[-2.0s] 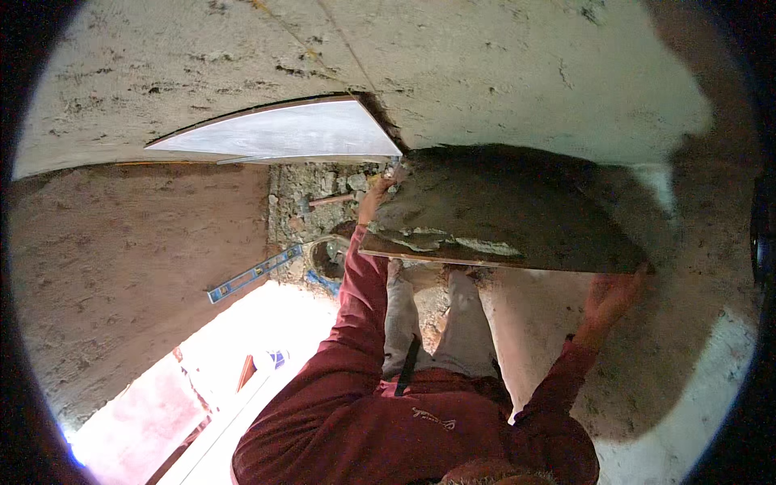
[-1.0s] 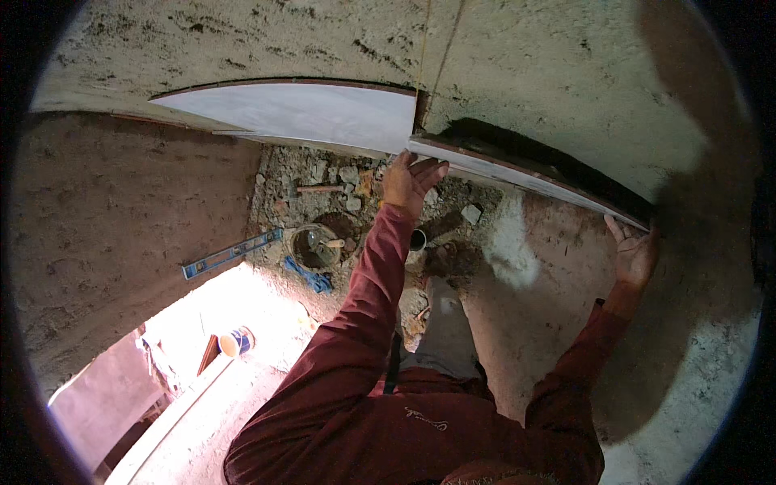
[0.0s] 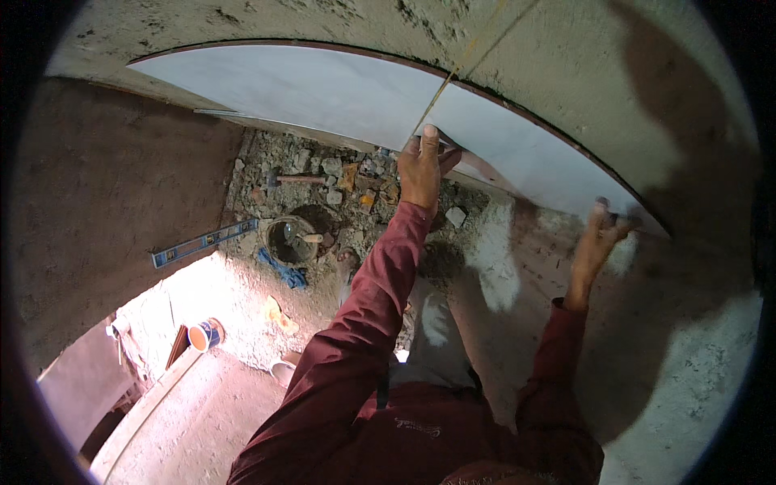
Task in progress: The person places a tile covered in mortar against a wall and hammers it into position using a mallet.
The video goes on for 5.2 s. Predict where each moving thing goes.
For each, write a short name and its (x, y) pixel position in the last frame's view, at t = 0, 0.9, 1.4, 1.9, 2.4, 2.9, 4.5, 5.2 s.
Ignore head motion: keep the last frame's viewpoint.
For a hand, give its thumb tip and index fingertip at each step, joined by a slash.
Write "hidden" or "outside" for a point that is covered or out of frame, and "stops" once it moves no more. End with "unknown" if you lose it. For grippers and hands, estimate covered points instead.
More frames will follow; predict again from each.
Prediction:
large white marble-look tile with a brown corner stain: (536, 155) (509, 106) (500, 109) (513, 112) (512, 122) (506, 127) (518, 117) (518, 117)
left hand: (428, 125)/(441, 134) (360, 225)/(362, 217) (375, 199)/(381, 194) (426, 178)/(381, 168) (425, 175)/(376, 164) (415, 184)/(362, 171) (406, 175)/(351, 171) (393, 175)/(369, 169)
right hand: (593, 203)/(639, 220) (532, 177)/(568, 192) (509, 206)/(527, 216) (518, 220)/(536, 232) (501, 210)/(528, 229) (474, 210)/(495, 231) (413, 183)/(410, 179) (413, 180)/(406, 182)

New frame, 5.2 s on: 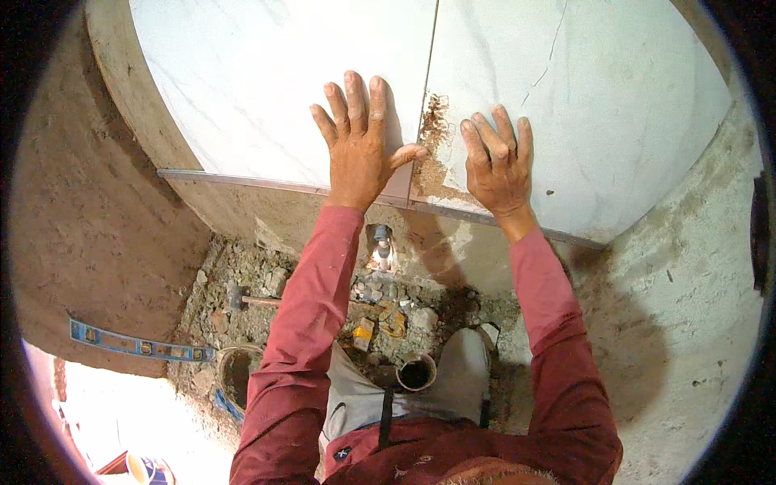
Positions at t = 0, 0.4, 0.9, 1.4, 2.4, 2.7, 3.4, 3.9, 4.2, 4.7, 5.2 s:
left hand: (424, 153)/(377, 80) (432, 178)/(405, 100) (483, 180)/(470, 92) (508, 182)/(509, 110) (460, 176)/(447, 106) (454, 169)/(442, 103) (446, 174)/(429, 107) (437, 181)/(407, 98) (513, 127)/(520, 43) unknown
right hand: (470, 143)/(461, 127) (506, 146)/(501, 122) (686, 138)/(711, 125) (674, 184)/(697, 173) (636, 182)/(657, 169) (562, 149)/(583, 129) (566, 167)/(583, 147) (641, 35)/(684, 27) (624, 39)/(661, 16) (634, 60)/(668, 33) unknown

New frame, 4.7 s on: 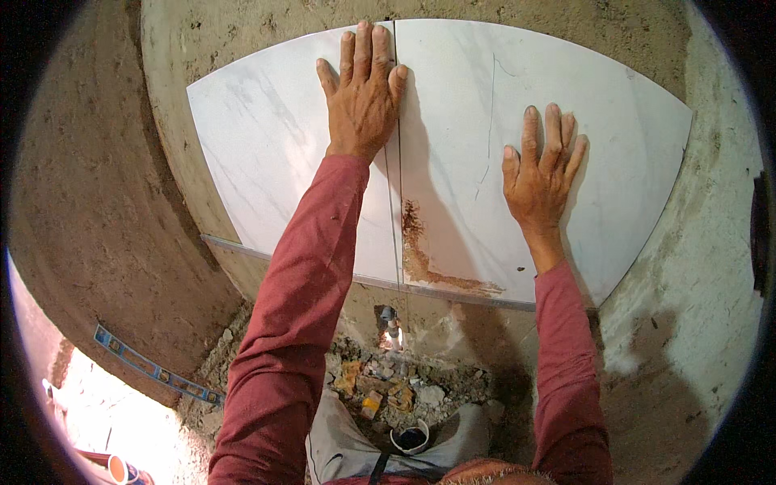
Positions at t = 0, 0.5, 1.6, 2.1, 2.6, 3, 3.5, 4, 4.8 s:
rubber mallet with wooden handle: (279, 370) (279, 370) (279, 370) (279, 370) (279, 370) (279, 370) (279, 370) (279, 370) (263, 352)
left hand: (404, 70)/(386, 29) (392, 93)/(387, 42) (391, 112)/(389, 65) (415, 129)/(436, 81) (342, 433)/(356, 423) (332, 464)/(338, 449) outside (270, 456)/(270, 449) (299, 404)/(295, 404)
right hand: (509, 149)/(530, 111) (470, 119)/(502, 60) (560, 182)/(583, 161) (558, 178)/(576, 151) (646, 256)/(668, 239) (585, 301)/(603, 282) (466, 451)/(469, 444) (399, 386)/(401, 380) (268, 347)/(267, 337)

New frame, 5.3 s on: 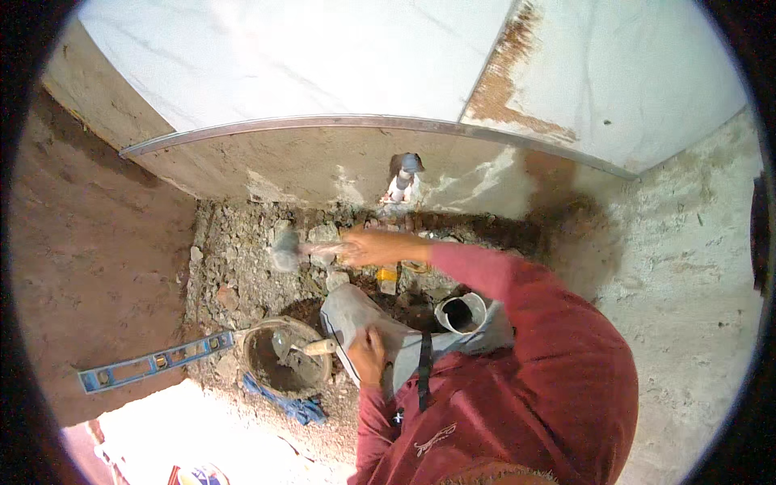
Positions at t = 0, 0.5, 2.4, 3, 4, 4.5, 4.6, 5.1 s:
rubber mallet with wooden handle: (310, 250) (533, 238) (661, 153) hidden (591, 220) (619, 171) (625, 207) (628, 180)
left hand: (370, 329)/(366, 322) (508, 88)/(489, 31) unknown
right hand: (345, 269)/(348, 254) (551, 267)/(557, 264) (705, 232)/(688, 220) unknown

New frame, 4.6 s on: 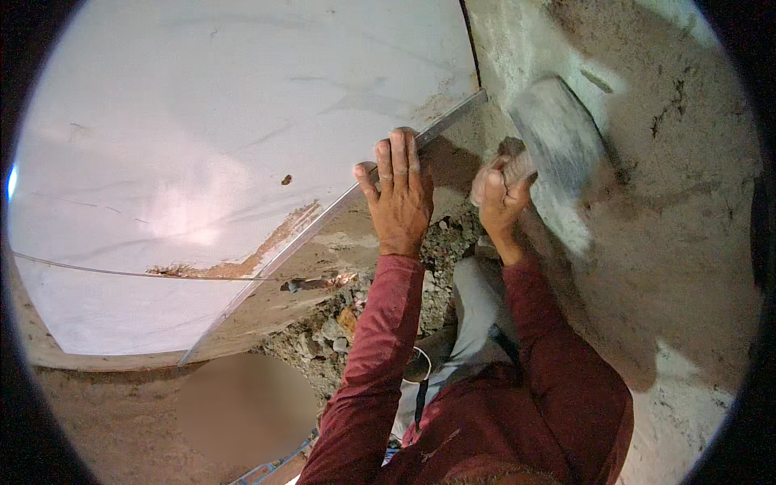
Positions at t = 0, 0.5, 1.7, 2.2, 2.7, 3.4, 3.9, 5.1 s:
rubber mallet with wooden handle: (533, 158) (492, 133) (364, 285) (294, 323) (195, 343) (145, 347) outside (471, 197)
left hand: (425, 173)/(408, 137) (415, 198)/(401, 161) (231, 322)/(196, 334) (60, 353)/(48, 359) (78, 352)/(51, 356) unknown
right hand: (471, 163)/(477, 154) (473, 177)/(473, 178) (356, 308)/(360, 285) (299, 349)/(312, 338) (190, 344)/(164, 315) (175, 368)/(167, 355) (363, 80)/(401, 107) (454, 205)/(461, 184)

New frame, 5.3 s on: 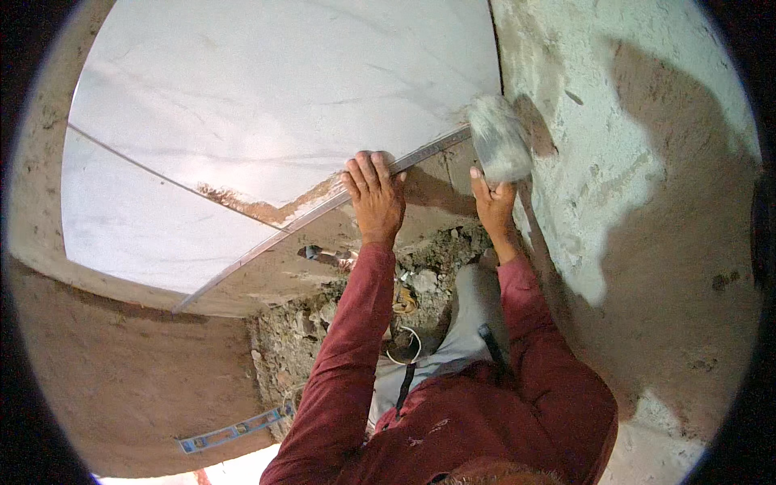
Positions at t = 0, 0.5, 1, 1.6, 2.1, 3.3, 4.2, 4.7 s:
rubber mallet with wooden handle: (498, 160) (496, 221) (504, 146) (422, 201) (382, 257) (197, 331) (142, 33) (95, 51)
left hand: (404, 177)/(374, 153) (442, 165)/(442, 134) (438, 162)/(437, 134) (343, 224)/(313, 210) (264, 293)/(237, 291) (185, 306)/(164, 308) (97, 140)/(54, 135) (99, 137)/(50, 137)
right hand: (472, 169)/(478, 178) (475, 223)/(488, 200) (482, 161)/(487, 165) (417, 214)/(421, 194) (379, 276)/(386, 258) (208, 340)/(200, 327) (154, 145)/(177, 161) (104, 90)/(143, 128)

